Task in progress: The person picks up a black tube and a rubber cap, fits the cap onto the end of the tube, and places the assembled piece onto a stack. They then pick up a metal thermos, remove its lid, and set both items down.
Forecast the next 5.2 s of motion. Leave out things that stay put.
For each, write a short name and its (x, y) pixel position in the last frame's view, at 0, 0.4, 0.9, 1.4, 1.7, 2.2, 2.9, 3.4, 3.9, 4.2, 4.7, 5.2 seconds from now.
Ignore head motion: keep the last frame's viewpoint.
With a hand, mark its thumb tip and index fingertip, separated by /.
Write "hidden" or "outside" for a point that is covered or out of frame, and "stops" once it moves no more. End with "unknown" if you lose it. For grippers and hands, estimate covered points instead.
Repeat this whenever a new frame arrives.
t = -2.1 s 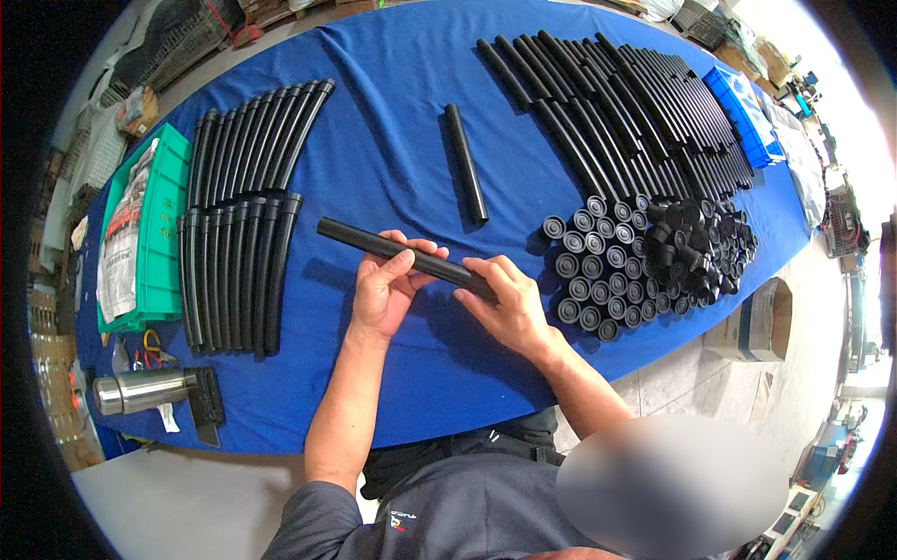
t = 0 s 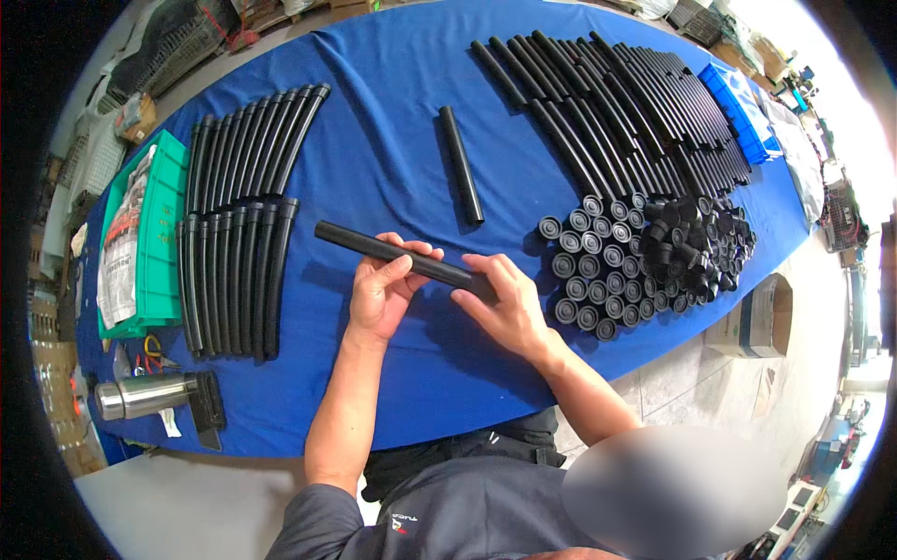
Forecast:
right hand: (456, 293)/(468, 262) (455, 297)/(463, 265) (456, 294)/(463, 266) (453, 299)/(460, 270) (455, 295)/(460, 269) (455, 295)/(463, 266) (454, 289)/(464, 260) (456, 297)/(456, 286) (456, 289)/(466, 259) (453, 291)/(467, 254) (456, 288)/(461, 267) (456, 297)/(460, 277)

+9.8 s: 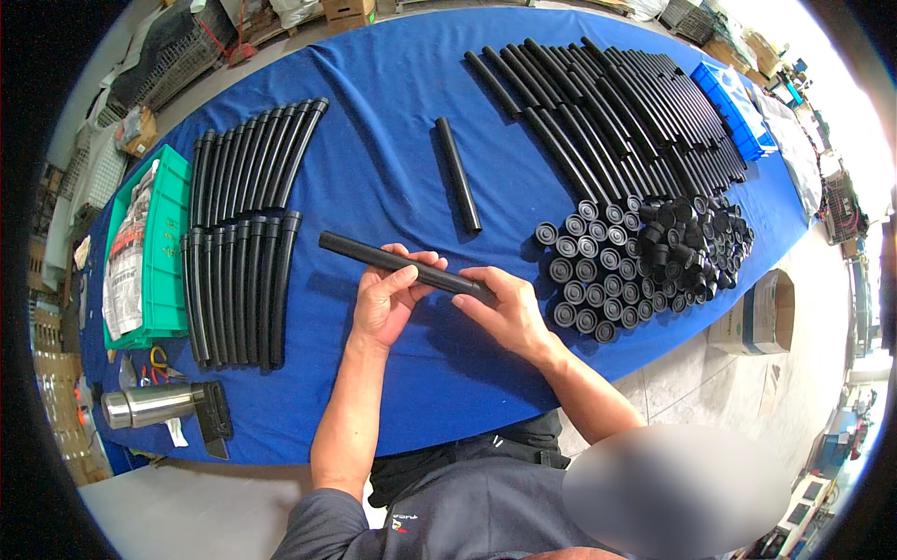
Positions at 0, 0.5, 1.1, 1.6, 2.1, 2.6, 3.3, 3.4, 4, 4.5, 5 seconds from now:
black tube with end cap: (408, 267) (413, 268) (412, 266) (400, 281) (400, 327) (212, 177) (194, 188) (199, 185) (199, 180) stops
left hand: (411, 268)/(408, 248) (413, 267)/(410, 248) (416, 262)/(413, 245) (408, 282)/(404, 252) (390, 341)/(398, 306) (217, 183)/(209, 182) (213, 174)/(198, 179) (215, 175)/(206, 174) (219, 178)/(202, 175) (312, 153)/(298, 146) (524, 249)/(550, 207)
right hand: (457, 299)/(463, 275) (459, 302)/(464, 283) (470, 293)/(469, 271) (458, 318)/(451, 308) (456, 339)/(446, 330) (461, 323)/(441, 305) (471, 334)/(451, 314) (471, 332)/(453, 314) (464, 335)/(448, 317) (441, 347)/(441, 343) (422, 352)/(430, 346)

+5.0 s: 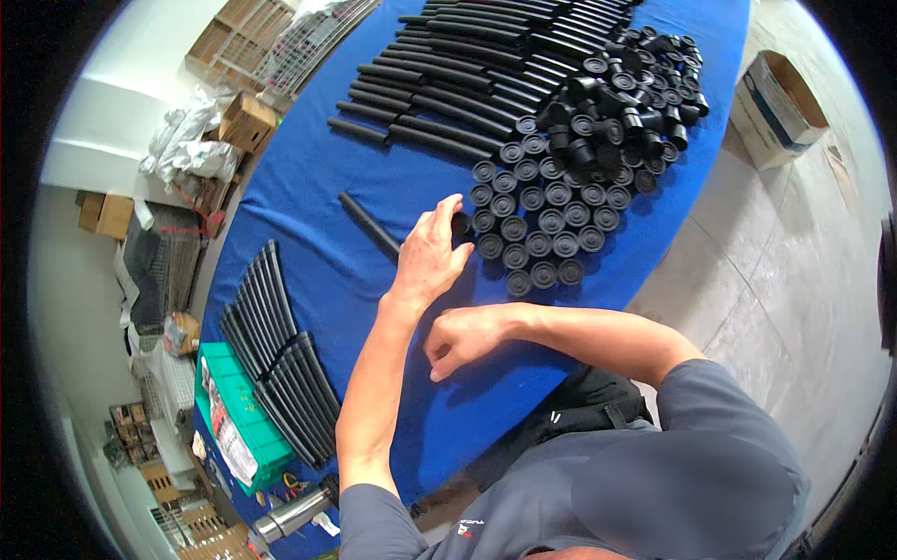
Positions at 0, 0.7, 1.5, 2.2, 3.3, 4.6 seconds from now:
black rubber cap: hidden hidden (663, 73) hidden (389, 372) hidden
left hand: (469, 243)/(459, 194) (453, 248)/(435, 201) (453, 245)/(426, 210) (449, 245)/(430, 216) (411, 358)/(387, 349) (397, 232)/(353, 215)
right hand: (435, 379)/(447, 368) (580, 172)/(583, 131) (677, 66)/(652, 63) (587, 82)/(608, 70) (412, 322)/(396, 305) (437, 323)/(429, 313)

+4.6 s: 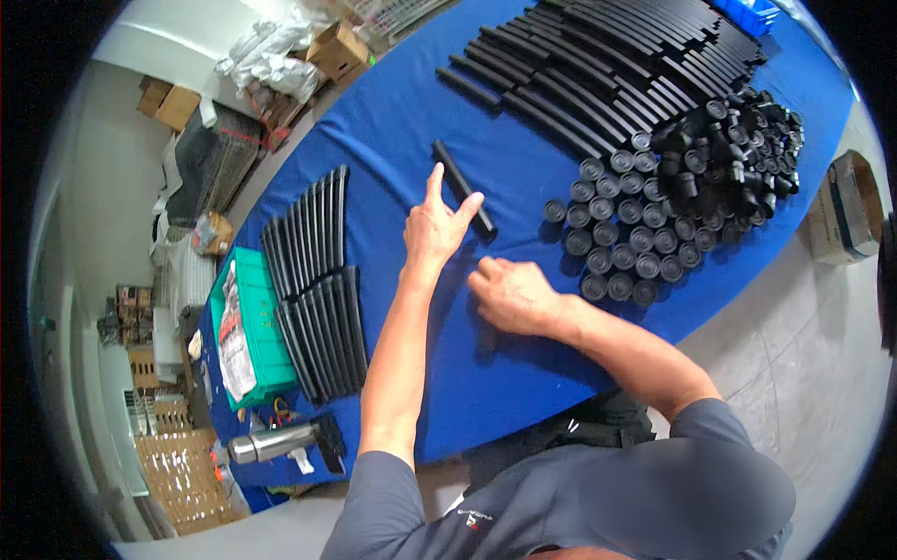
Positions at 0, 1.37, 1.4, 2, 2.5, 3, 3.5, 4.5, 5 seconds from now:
black open tube: (464, 189) (414, 301) (416, 299) (415, 297) (415, 299) (411, 329) (447, 372) (452, 379) (452, 377)
left hand: (479, 199)/(437, 169) (433, 298)/(421, 280) (433, 298)/(421, 280) (433, 295)/(419, 276) (433, 296)/(420, 279) (404, 317)/(401, 307) (437, 384)/(421, 366) (443, 400)/(435, 378) (437, 401)/(435, 382)
right hand: (490, 300)/(487, 288) (483, 275)/(469, 239) (472, 285)/(461, 249) (483, 288)/(483, 280) (478, 300)/(466, 262) (461, 365)/(427, 328) (460, 396)/(432, 368) (462, 400)/(439, 383) (465, 398)/(441, 383)

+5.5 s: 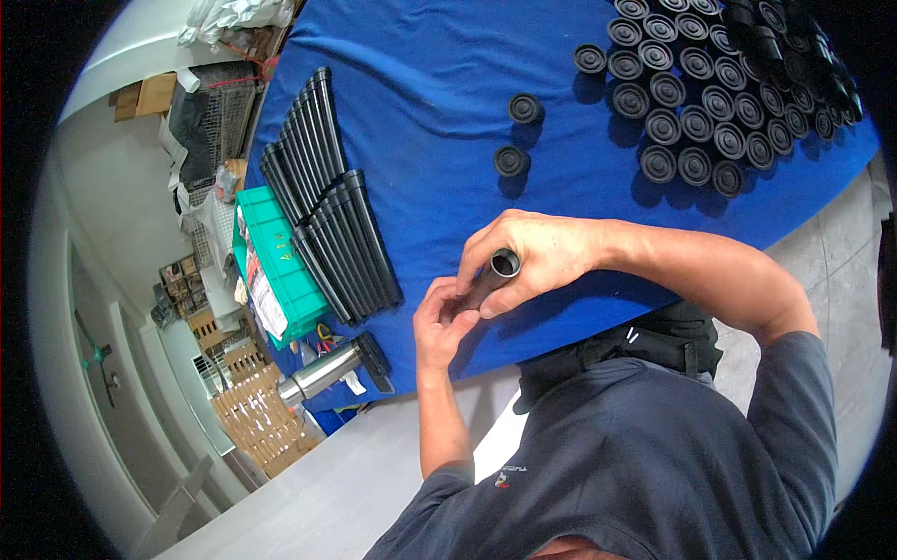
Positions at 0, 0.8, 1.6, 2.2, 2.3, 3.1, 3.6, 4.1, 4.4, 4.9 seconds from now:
black open tube: (479, 284) (438, 285) (427, 277) (472, 287) (479, 276) (482, 296) (480, 289) (483, 283) (482, 280) (483, 289)
left hand: (476, 309)/(464, 286) (380, 327)/(391, 297) (453, 283)/(431, 256) (490, 299)/(471, 274) (485, 293)/(461, 273) (485, 317)/(468, 291) (481, 315)/(468, 281) (474, 318)/(472, 288) (485, 314)/(472, 280) (478, 319)/(470, 291)
right hand: (493, 313)/(470, 293) (463, 284)/(460, 258) (468, 286)/(433, 231) (482, 314)/(452, 290) (491, 309)/(463, 282) (500, 321)/(467, 304) (499, 316)/(468, 295) (497, 312)/(470, 294) (493, 311)/(464, 292) (500, 319)/(469, 301)

